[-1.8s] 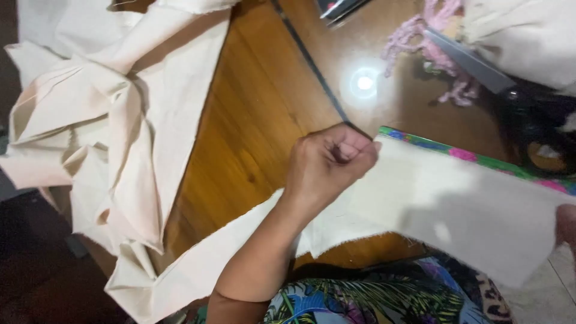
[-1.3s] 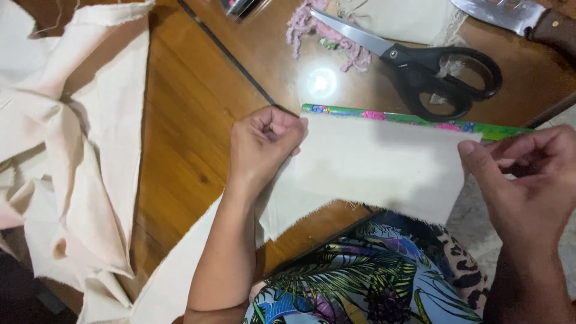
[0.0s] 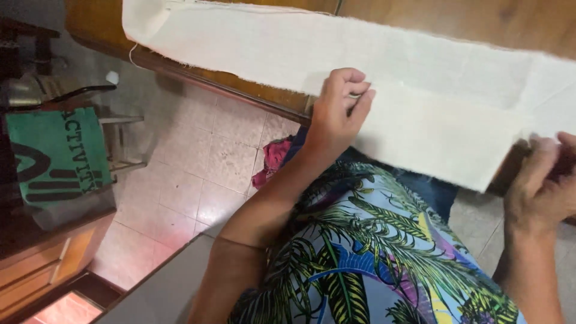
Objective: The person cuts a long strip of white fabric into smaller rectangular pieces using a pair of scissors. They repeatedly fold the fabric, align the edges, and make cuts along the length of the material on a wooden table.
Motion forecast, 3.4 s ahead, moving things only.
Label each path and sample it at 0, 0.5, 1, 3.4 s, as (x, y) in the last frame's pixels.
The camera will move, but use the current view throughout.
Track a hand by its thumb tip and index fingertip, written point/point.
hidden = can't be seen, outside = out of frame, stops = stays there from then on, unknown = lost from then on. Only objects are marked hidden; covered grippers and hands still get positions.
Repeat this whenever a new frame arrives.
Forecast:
rectangular white fabric piece: (436, 140) (459, 117) (477, 137) (431, 79)
left hand: (373, 92)/(361, 77) (387, 95)/(402, 73) (394, 115)/(412, 102) (294, 28)/(287, 6)

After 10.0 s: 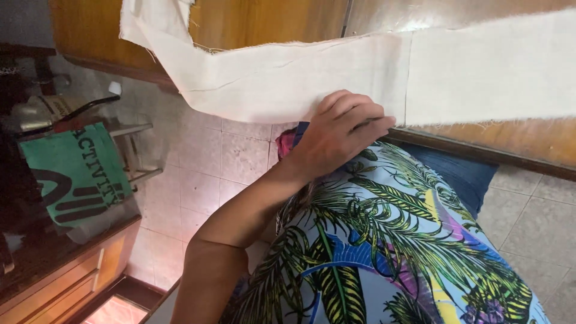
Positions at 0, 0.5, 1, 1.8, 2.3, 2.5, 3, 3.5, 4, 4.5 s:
black-handled scissors: hidden (527, 203) (452, 190) (448, 162) (446, 145) (446, 145) (445, 148) (446, 151) (450, 140) (451, 138)
long white fabric strip: (301, 79) (301, 79) (301, 79) (312, 73) (311, 75) (309, 77) (308, 79) (309, 81) stops
left hand: (388, 125)/(390, 123) (410, 79)/(418, 44) (449, 55)/(456, 37) (434, 110)/(436, 103) (433, 113)/(434, 108) (435, 115)/(434, 111) (434, 116)/(432, 110) (435, 118)/(433, 112) (432, 133)/(437, 123) (430, 132)/(437, 126)

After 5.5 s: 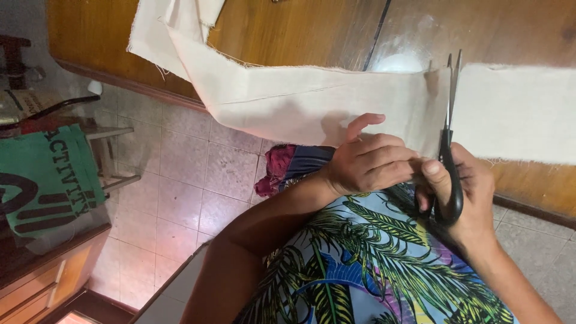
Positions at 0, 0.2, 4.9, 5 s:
long white fabric strip: (306, 104) (306, 106) (476, 87) (513, 72)
left hand: (421, 166)/(416, 163) (419, 167)/(414, 167) (421, 59)/(419, 42) (437, 39)/(424, 25)

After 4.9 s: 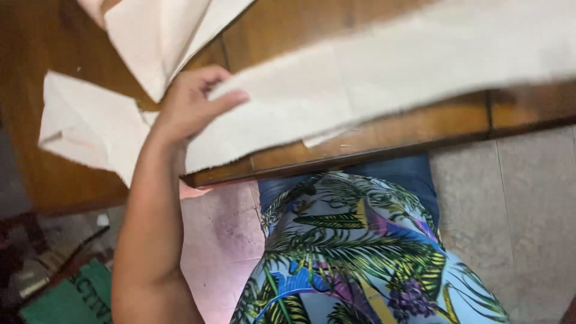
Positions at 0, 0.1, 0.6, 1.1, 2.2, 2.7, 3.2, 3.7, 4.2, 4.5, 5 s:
black-handled scissors: hidden hidden hidden (564, 22) (549, 39) (490, 40) (481, 51) (526, 26) (523, 22) (524, 11) (532, 14)
long white fabric strip: (301, 95) (322, 71) (362, 86) (351, 76) (317, 92) (312, 99) (310, 101) (307, 87) (317, 93) (318, 90) (329, 90)
left hand: (247, 99)/(242, 89) (249, 82)/(240, 76) (289, 108)/(277, 102) (261, 103)/(251, 103) (235, 116)/(211, 102) (216, 117)/(210, 116) (219, 145)/(206, 128) (204, 138)/(199, 120) (231, 127)/(223, 113) (234, 125)/(229, 111) (245, 107)/(244, 111)

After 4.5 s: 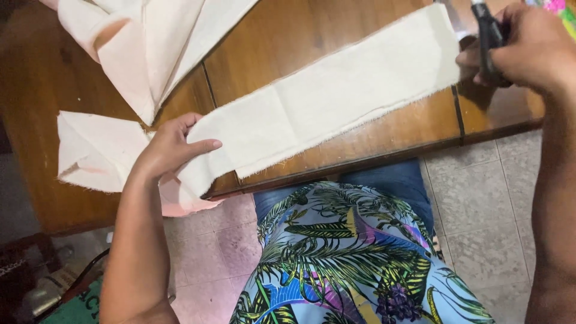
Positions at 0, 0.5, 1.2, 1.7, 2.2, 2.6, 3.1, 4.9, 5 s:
black-handled scissors: (486, 25) (491, 28) (487, 31) (430, 75) (436, 69) (440, 66) (530, 36) (413, 183) (386, 198)
long white fabric strip: (292, 110) (300, 109) (311, 104) (321, 103) (330, 98) (325, 103) (356, 105) (184, 154) (183, 156)
left hand: (219, 144)/(214, 132) (227, 128)/(227, 131) (230, 133)/(224, 135) (234, 138)/(214, 136) (238, 138)/(218, 133) (333, 45)/(329, 41) (438, 56)/(441, 37) (264, 159)/(260, 157) (266, 158)/(260, 155)
right hand: (460, 62)/(484, 44) (460, 66)/(481, 49) (463, 68)/(482, 44) (474, 68)/(454, 69) (471, 76)/(461, 65) (458, 88)/(462, 62) (469, 65)/(503, 55) (401, 219)/(390, 196) (388, 230)/(376, 209)

